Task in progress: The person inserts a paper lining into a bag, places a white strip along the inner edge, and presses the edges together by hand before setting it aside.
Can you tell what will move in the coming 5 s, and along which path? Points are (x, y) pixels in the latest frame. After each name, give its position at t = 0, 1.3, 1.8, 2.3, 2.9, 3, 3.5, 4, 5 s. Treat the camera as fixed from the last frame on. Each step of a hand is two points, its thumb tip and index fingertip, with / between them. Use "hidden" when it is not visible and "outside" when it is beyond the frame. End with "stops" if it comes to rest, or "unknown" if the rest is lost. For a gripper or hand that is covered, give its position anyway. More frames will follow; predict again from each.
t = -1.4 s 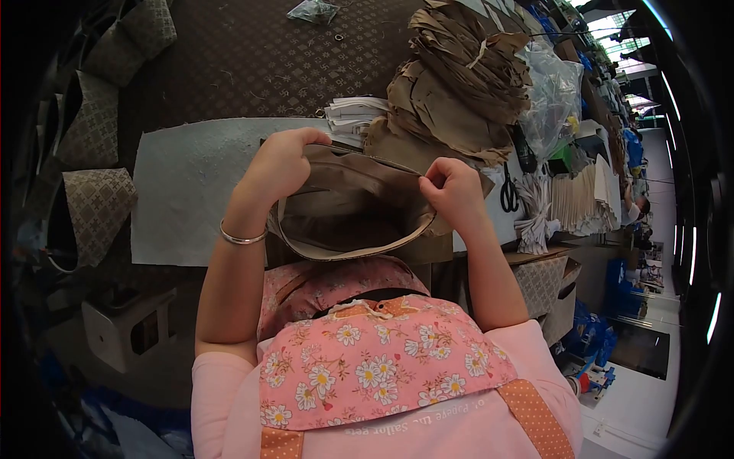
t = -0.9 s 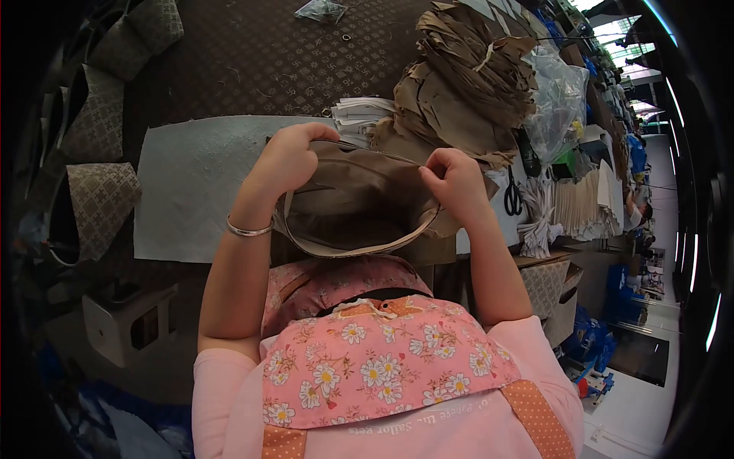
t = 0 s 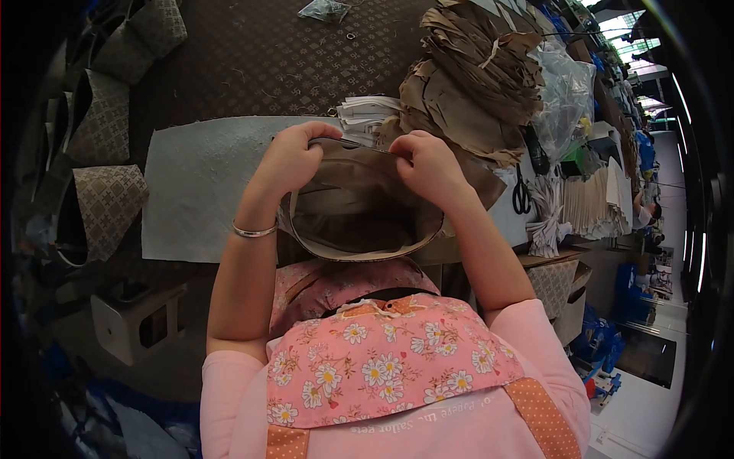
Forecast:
patterned bag with brown lining: (361, 203) (358, 211) (360, 217) (360, 219) (359, 234) (356, 235) (355, 237) (360, 240) (358, 230)
left hand: (319, 149)/(336, 138) (330, 160)/(326, 148) (331, 161)/(329, 152) (327, 155)/(331, 154) (327, 193)/(331, 189) (328, 196)/(332, 191) (333, 200)/(337, 189) (345, 197)/(341, 192) (335, 168)/(340, 161)
right hand: (394, 158)/(396, 152) (356, 156)/(355, 149) (365, 159)/(357, 156) (361, 153)/(358, 143) (333, 200)/(326, 200) (339, 195)/(332, 197) (345, 192)/(342, 194) (340, 198)/(335, 202) (339, 205)/(341, 183)

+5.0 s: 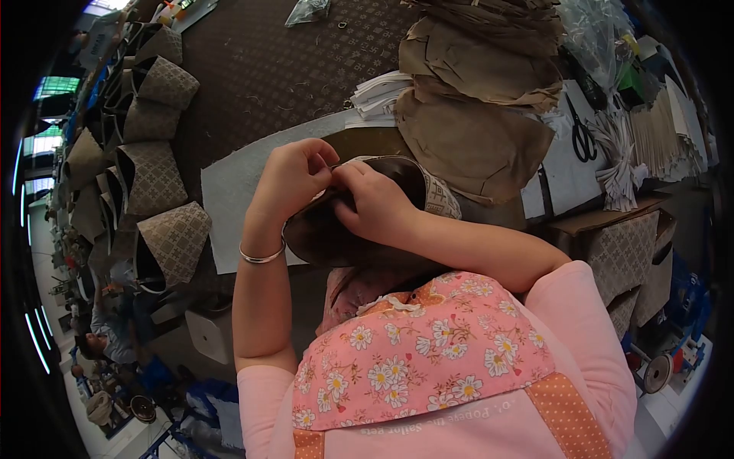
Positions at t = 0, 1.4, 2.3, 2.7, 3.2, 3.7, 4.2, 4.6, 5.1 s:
patterned bag with brown lining: (365, 224) (363, 196) (379, 198) (384, 193) (381, 196) (372, 195) (371, 193) (366, 199) (364, 208)
left hand: (326, 170)/(330, 162) (297, 214)/(293, 180) (307, 193)/(304, 179) (309, 202)/(309, 192) (315, 205)/(312, 198) (306, 203)/(302, 195) (309, 200)/(306, 190) (305, 203)/(300, 191) (305, 208)/(299, 196)
right hand: (340, 204)/(336, 182) (390, 149)/(364, 131) (386, 141)/(372, 140) (385, 147)/(374, 147) (368, 152)/(364, 151) (350, 156)/(341, 152) (342, 160)/(334, 156) (331, 167)/(321, 164) (326, 177)/(317, 175)

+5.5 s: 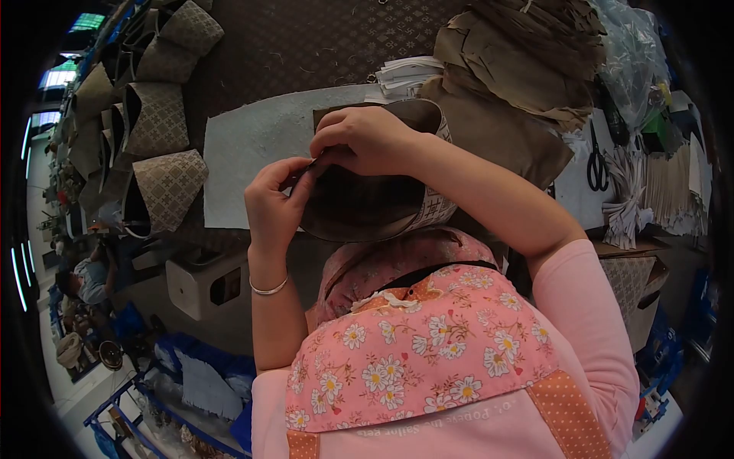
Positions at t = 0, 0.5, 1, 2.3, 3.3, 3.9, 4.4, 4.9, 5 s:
patterned bag with brown lining: (374, 189) (371, 198) (376, 185) (648, 328) outside stops
patterned bag with black interior: (165, 190) (165, 190) (165, 190) (165, 190) (155, 188) (273, 149) (306, 173) (336, 171) (336, 172)
brown paper lining: (502, 133) (502, 133) (502, 133) (502, 133) (502, 133) (452, 147) (456, 163) (470, 157) (437, 157)
left hand: (309, 173)/(306, 161) (308, 186)/(300, 166) (306, 189)/(301, 169) (308, 112)/(328, 95) (159, 194)/(134, 195) (319, 185)/(318, 166) (301, 189)/(291, 164) (271, 162)/(270, 150) (272, 163)/(270, 151)
right hand: (326, 162)/(320, 153) (320, 175)/(315, 170) (367, 111)/(347, 92) (588, 304)/(597, 303) (491, 149)/(515, 119) (491, 157)/(516, 121) (482, 157)/(493, 133) (515, 123)/(530, 111) (498, 122)/(513, 107)

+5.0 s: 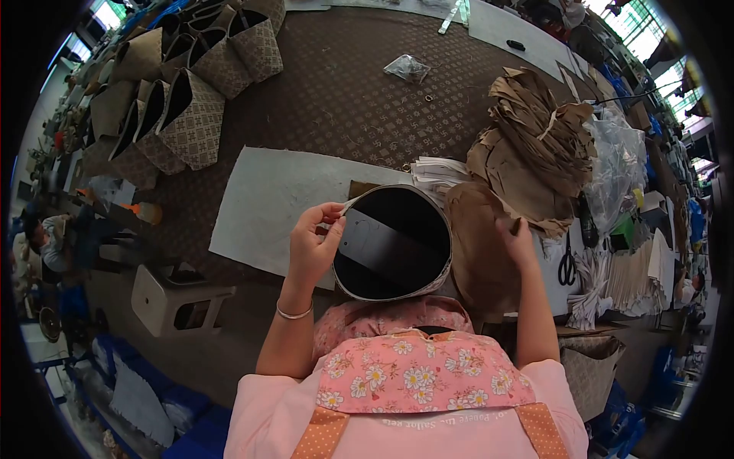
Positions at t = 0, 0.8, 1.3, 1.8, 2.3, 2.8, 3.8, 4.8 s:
brown paper lining: (484, 250) (377, 267) (389, 219) (375, 232) (387, 243) (405, 251) (379, 240) (395, 240)
left hand: (341, 220)/(340, 208) (317, 229)/(317, 215) (334, 233)/(337, 215) (349, 256)/(341, 237) (396, 261)/(383, 245) (380, 240)/(376, 235) (344, 232)/(337, 235) (356, 219)/(353, 212)
right hand: (503, 227)/(515, 216) (432, 273)/(411, 250) (417, 231)/(411, 213) (387, 229)/(389, 225) (402, 270)/(412, 264) (385, 246)/(370, 230) (359, 223)/(362, 212) (371, 216)/(374, 208)

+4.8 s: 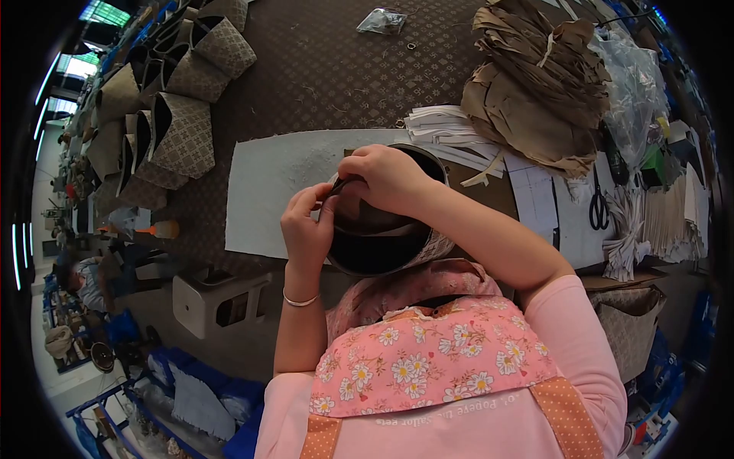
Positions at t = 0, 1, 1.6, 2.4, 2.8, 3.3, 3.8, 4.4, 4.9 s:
patterned bag with black interior: (390, 220) (393, 221) (396, 222) (399, 220) (392, 224) (385, 226) (386, 224) (378, 226) (349, 186)
brown paper lining: (367, 213) (376, 213) (378, 215) (385, 209) (363, 223) (359, 230) (361, 230) (361, 233) (386, 210)
left hand: (333, 195)/(329, 188) (341, 181)/(340, 177) (345, 181)/(343, 176) (354, 168)/(353, 162) (337, 208)/(322, 179) (327, 229)/(329, 201) (325, 231)/(330, 204) (329, 226)/(326, 197) (246, 219)/(235, 194)
right hand: (349, 189)/(352, 179) (359, 170)/(356, 164) (363, 170)/(358, 165) (374, 162)/(371, 157) (349, 195)/(338, 186) (332, 213)/(329, 207) (329, 218)/(320, 212) (328, 222)/(316, 222) (401, 122)/(374, 105)

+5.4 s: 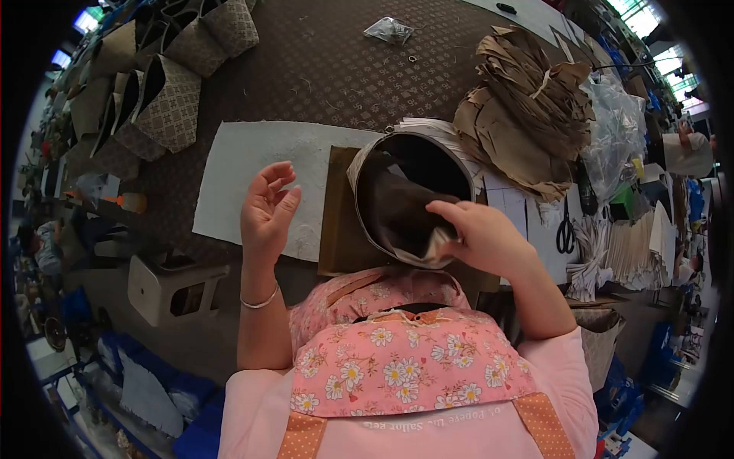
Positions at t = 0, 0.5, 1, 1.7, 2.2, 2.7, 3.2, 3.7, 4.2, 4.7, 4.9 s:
patterned bag with black interior: (411, 197) (425, 203) (432, 205) (425, 201) (416, 205) (410, 207) (418, 207) stops
brown paper lining: (411, 216) (399, 187) (415, 200) (405, 201) (402, 219) (395, 217) (401, 220) (400, 212) stops
left hand: (296, 192)/(287, 167) (400, 203)/(390, 156) (391, 185)/(398, 177) (379, 170)/(390, 158) (377, 180)/(386, 171) (351, 196)/(361, 193) (371, 187)/(372, 181) (388, 158)/(388, 143) (395, 149)/(403, 134) stops
right hand: (444, 248)/(435, 210) (421, 209)/(397, 200) (430, 198)/(422, 159) (423, 180)/(414, 148) (391, 202)/(391, 157) (393, 204)/(387, 170) (396, 177)/(396, 170) (395, 150)/(399, 149) (403, 150)/(406, 143) (404, 149)/(411, 141) (402, 151)/(411, 138)

